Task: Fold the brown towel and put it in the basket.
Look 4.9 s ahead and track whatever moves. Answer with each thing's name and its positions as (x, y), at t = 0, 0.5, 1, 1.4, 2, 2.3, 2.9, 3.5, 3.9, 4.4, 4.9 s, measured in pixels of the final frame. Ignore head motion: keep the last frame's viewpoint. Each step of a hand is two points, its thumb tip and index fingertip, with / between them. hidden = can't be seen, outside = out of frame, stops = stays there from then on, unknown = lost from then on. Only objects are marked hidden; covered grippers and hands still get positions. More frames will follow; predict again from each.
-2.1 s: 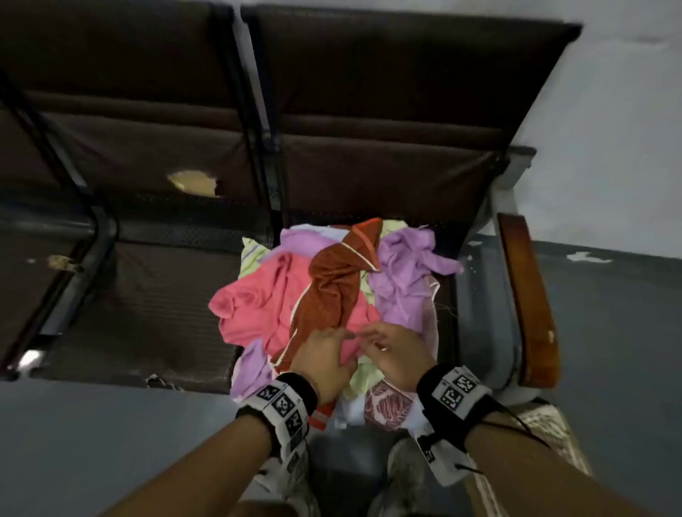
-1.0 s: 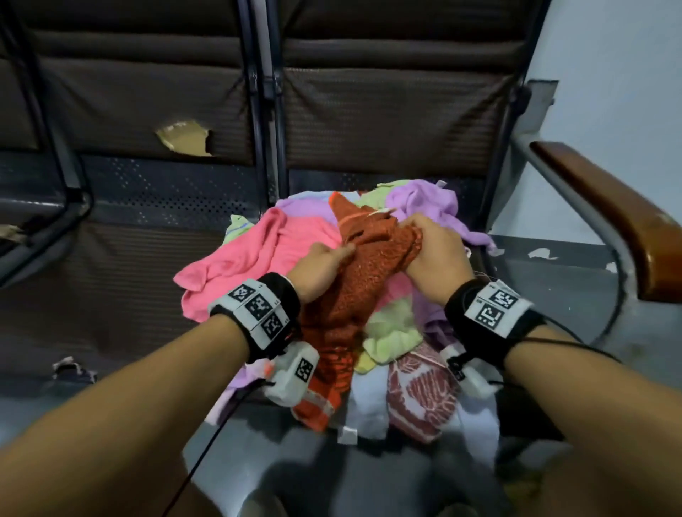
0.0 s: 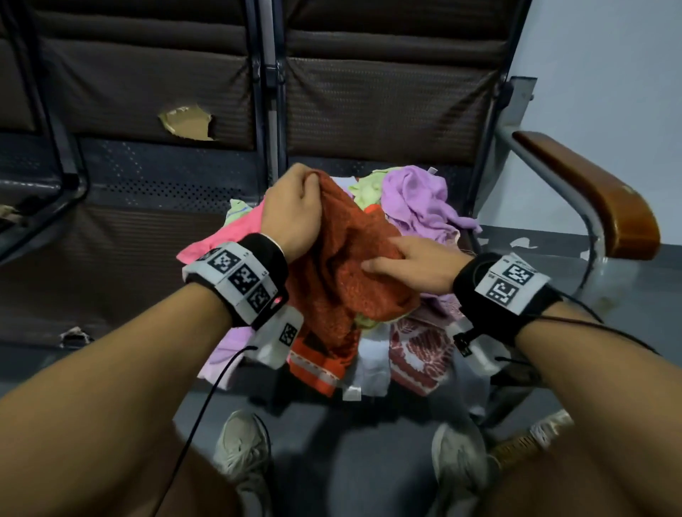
brown patterned towel: (341, 267) (345, 277) (342, 271) (350, 252) (353, 247) (351, 258) (345, 268) (362, 258) (372, 257) (362, 263) (383, 244)
left hand: (311, 174)/(318, 184) (350, 228)/(350, 228) (319, 202)/(328, 203) (304, 193)/(313, 193) (303, 187)/(312, 194) (329, 183)/(330, 175) (335, 183)/(347, 187) (276, 166)/(291, 173) (289, 214)/(298, 196) (252, 214)/(267, 203) (260, 184)/(277, 195)
right hand: (361, 258)/(368, 265) (364, 258)/(353, 219) (365, 262)/(376, 245) (404, 204)/(384, 177) (394, 221)/(415, 216) (366, 262)/(368, 253) (339, 249)/(352, 258) (367, 224)/(386, 236) (422, 220)/(412, 225) (417, 244)/(427, 260) (477, 211)/(448, 191)

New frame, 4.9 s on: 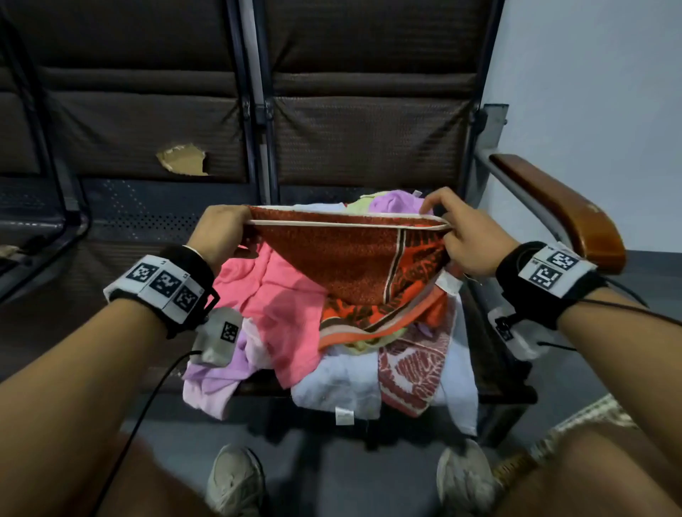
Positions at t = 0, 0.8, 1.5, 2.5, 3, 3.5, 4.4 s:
brown patterned towel: (368, 269) (347, 253) (376, 238) (360, 258) (363, 290) (358, 284) (357, 304)
left hand: (247, 219)/(263, 228) (250, 83)/(256, 128) (336, 165)/(350, 132) (323, 275)/(319, 272) (324, 265)/(329, 262) (330, 267)/(326, 259) (325, 270)/(303, 290)
right hand: (451, 235)/(423, 218) (457, 105)/(460, 146) (405, 164)/(363, 154) (397, 273)/(395, 279) (393, 268)/(396, 272) (378, 275)/(379, 273) (383, 288)/(388, 296)

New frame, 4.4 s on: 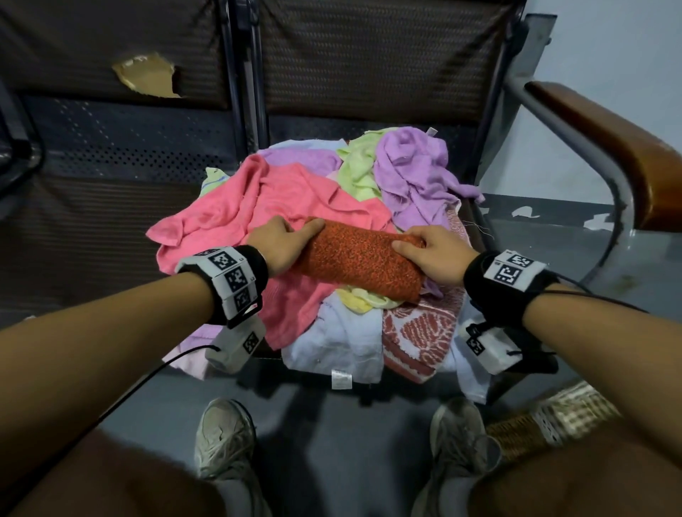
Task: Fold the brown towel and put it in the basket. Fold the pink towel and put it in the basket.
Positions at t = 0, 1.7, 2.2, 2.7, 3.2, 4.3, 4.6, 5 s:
brown patterned towel: (359, 259) (624, 451) (573, 436) (581, 419) stops
bright pink towel: (261, 208) (261, 208) (261, 208) (261, 208) (261, 208) (342, 244) (375, 255) (399, 246)
right hand: (392, 241)/(396, 251) (644, 436)/(633, 433) (581, 422)/(574, 424) (641, 380)/(625, 386) (428, 248)/(419, 250) (447, 221)/(411, 202) (414, 261)/(409, 185) (439, 207)/(421, 183)

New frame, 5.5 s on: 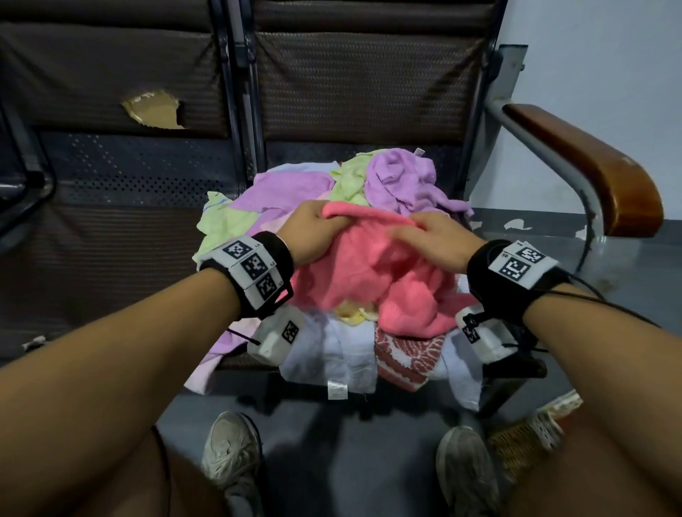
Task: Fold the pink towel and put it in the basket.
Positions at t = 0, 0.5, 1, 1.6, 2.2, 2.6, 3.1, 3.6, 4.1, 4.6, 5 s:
bright pink towel: (373, 267) (387, 273) (381, 278) (375, 241) (374, 240) (379, 252) (380, 238) (374, 238) (372, 248) (368, 249) (375, 239)
left hand: (348, 219)/(357, 222) (359, 274)/(357, 257) (348, 261)/(343, 244) (330, 186)/(345, 173) (362, 176)/(367, 170) (347, 151)/(343, 160) (331, 176)/(321, 169) (287, 172)/(297, 174) (257, 197)/(276, 176) (264, 189)/(274, 187) (246, 185)/(265, 160)
right hand: (391, 231)/(403, 243) (428, 230)/(419, 219) (392, 252)/(409, 248) (391, 220)/(383, 199) (394, 196)/(384, 208) (373, 213)/(380, 217) (417, 170)/(414, 199) (425, 207)/(428, 227) (416, 238)/(434, 253) (421, 258)/(439, 263) (430, 225)/(443, 234)

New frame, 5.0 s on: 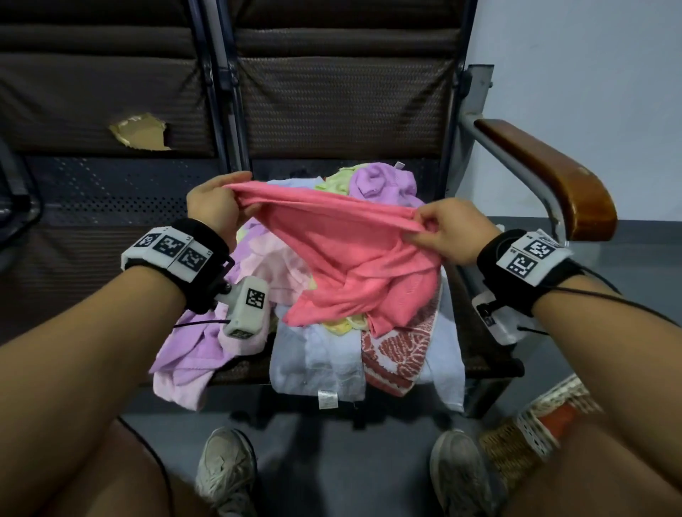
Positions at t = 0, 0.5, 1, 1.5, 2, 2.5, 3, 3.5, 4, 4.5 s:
bright pink towel: (357, 250) (352, 193) (349, 211) (347, 223) (370, 190) (376, 208) (394, 219) (380, 63) (359, 254) (352, 271)
left hand: (232, 204)/(250, 180) (187, 122)/(218, 116) (200, 78)/(223, 92) (246, 145)/(247, 130) (246, 100)/(249, 100) (400, 87)/(390, 79) (360, 123)/(370, 131) outside (319, 276)/(322, 279) (307, 236)/(311, 235)
right hand: (408, 235)/(421, 244) (463, 120)/(447, 132) (431, 169)/(456, 169) (460, 143)/(472, 166) (495, 75)/(490, 111) (396, 55)/(387, 79) (405, 98)/(372, 98) outside/(443, 8) (407, 279)/(415, 291) (388, 243)/(389, 244)

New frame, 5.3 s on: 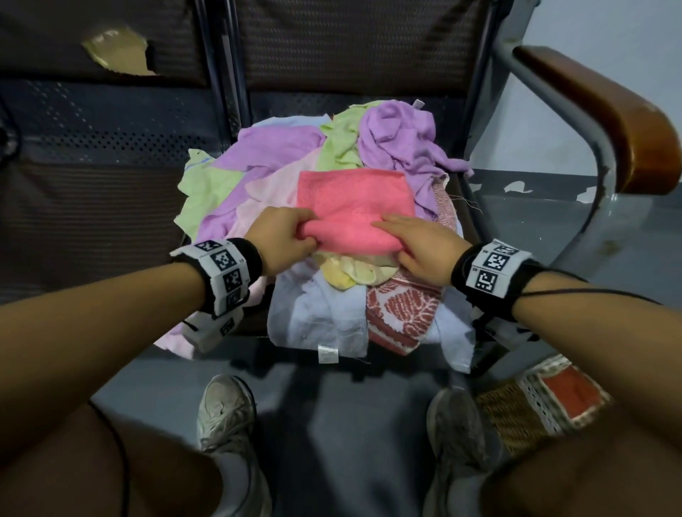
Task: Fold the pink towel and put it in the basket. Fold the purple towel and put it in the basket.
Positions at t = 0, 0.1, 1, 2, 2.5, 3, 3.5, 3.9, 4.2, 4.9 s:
bright pink towel: (354, 211) (354, 211) (375, 218) outside (610, 447) (615, 454) (615, 454) hidden hidden hidden
purple towel: (403, 147) (403, 147) (403, 147) (403, 147) (403, 147) (403, 147) (403, 147) (403, 147) (401, 155) (373, 197)
left hand: (311, 243)/(318, 235) (312, 231)/(311, 233) (366, 180)/(342, 182) (654, 428)/(645, 426) unknown
right hand: (395, 254)/(376, 223) (401, 236)/(387, 234) (390, 215)/(391, 178) outside (616, 435)/(601, 434) (641, 420)/(631, 426) (536, 282)/(525, 291) (396, 211)/(395, 205) (392, 207)/(397, 196) (394, 162)/(378, 165)

